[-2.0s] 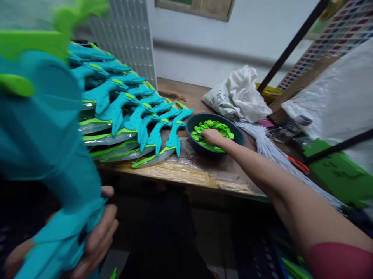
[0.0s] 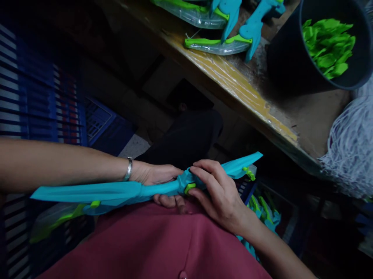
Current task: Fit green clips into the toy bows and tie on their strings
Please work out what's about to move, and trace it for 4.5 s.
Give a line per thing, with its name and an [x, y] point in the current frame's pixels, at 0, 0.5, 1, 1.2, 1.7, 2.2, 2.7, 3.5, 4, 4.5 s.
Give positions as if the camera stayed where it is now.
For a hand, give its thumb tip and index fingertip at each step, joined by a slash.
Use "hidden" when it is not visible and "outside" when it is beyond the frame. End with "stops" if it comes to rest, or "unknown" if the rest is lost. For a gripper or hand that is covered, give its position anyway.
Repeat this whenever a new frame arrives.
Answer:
teal and green toy bow: [185, 183] [182, 190] [184, 191] [184, 191] [185, 190] [193, 148] [187, 157] [205, 147] [192, 158] [204, 166]
green plastic clip: [190, 188] [188, 196] [186, 193] [184, 193] [184, 194] [201, 159] [199, 156] [201, 158] [192, 165] [203, 169]
left hand: [196, 177]/[182, 208] [194, 178]/[188, 204] [199, 187]/[196, 185] [199, 187]/[192, 187] [205, 188]/[194, 182] [199, 128]/[210, 134] [183, 144]/[193, 123] [218, 147]/[205, 121] [200, 165]/[198, 149] [207, 165]/[210, 154]
right hand: [192, 189]/[189, 171] [185, 198]/[182, 187] [192, 221]/[181, 205] [190, 217]/[179, 200] [186, 217]/[182, 203] [194, 226]/[199, 186] [173, 190]/[184, 173] [255, 156]/[258, 157] [329, 142]/[330, 143] [237, 168]/[230, 163]

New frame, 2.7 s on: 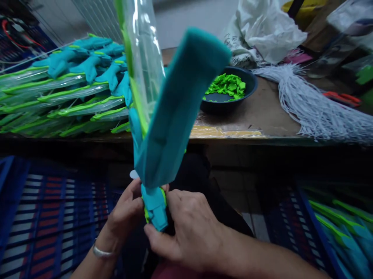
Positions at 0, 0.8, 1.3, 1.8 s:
teal and green toy bow: [154, 203] [179, 187] [185, 200] [191, 201]
green plastic clip: [164, 198] [180, 197] [187, 206] [191, 205]
left hand: [143, 197]/[155, 180] [181, 183]/[175, 169] [190, 202]/[189, 189] [188, 200]/[195, 188]
right hand: [147, 228]/[162, 215] [227, 170]/[231, 169] [291, 118]/[296, 118] [224, 188]/[220, 185]

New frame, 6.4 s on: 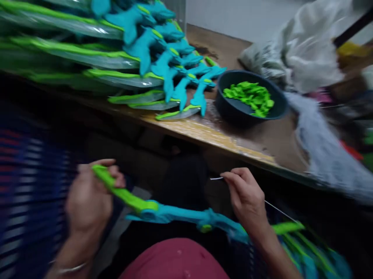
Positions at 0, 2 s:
teal and green toy bow: [204, 220] [168, 237]
white string: [268, 204] [137, 192]
left hand: [70, 162]/[107, 166] [108, 187]/[120, 179]
right hand: [228, 180]/[220, 178] [123, 161]/[113, 169]

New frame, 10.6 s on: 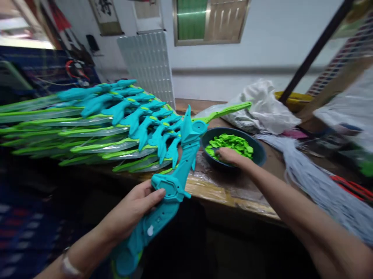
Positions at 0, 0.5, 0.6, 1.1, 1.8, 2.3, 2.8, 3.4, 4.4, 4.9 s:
teal and green toy bow: [169, 188] [154, 202] [146, 205] [147, 206] [166, 221] [163, 227] [162, 236] [169, 239] [170, 226] [156, 228]
green plastic clip: hidden hidden hidden [195, 183] [191, 233] [178, 239] [165, 243] [172, 246] [168, 234] hidden
left hand: [169, 190]/[174, 187] [148, 222]/[160, 195] [144, 223]/[159, 198] [152, 212]/[155, 201] [171, 232]/[173, 216] [172, 242]/[174, 222] [165, 247]/[171, 225] [177, 253]/[180, 246] [172, 236]/[173, 233] unknown

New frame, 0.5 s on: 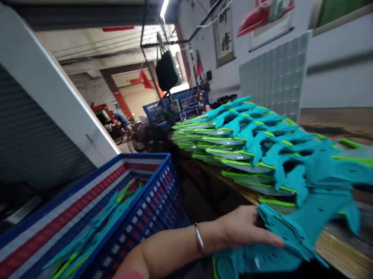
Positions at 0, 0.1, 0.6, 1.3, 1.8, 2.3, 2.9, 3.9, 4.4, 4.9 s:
teal and green toy bow: [288, 232] [277, 228] [274, 229] [313, 272] [311, 278] outside outside outside [299, 268] [278, 252]
left hand: [294, 252]/[288, 228] [292, 251]/[288, 232] [287, 242]/[282, 232] outside/[325, 277] outside outside outside outside unknown

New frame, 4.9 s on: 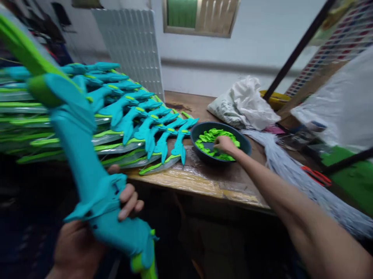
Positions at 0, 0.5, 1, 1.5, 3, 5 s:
teal and green toy bow: [123, 235] [96, 242] outside outside outside outside
green plastic clip: hidden [133, 212] outside outside outside hidden
right hand: [213, 144]/[215, 144] [146, 224]/[143, 226] outside outside outside outside

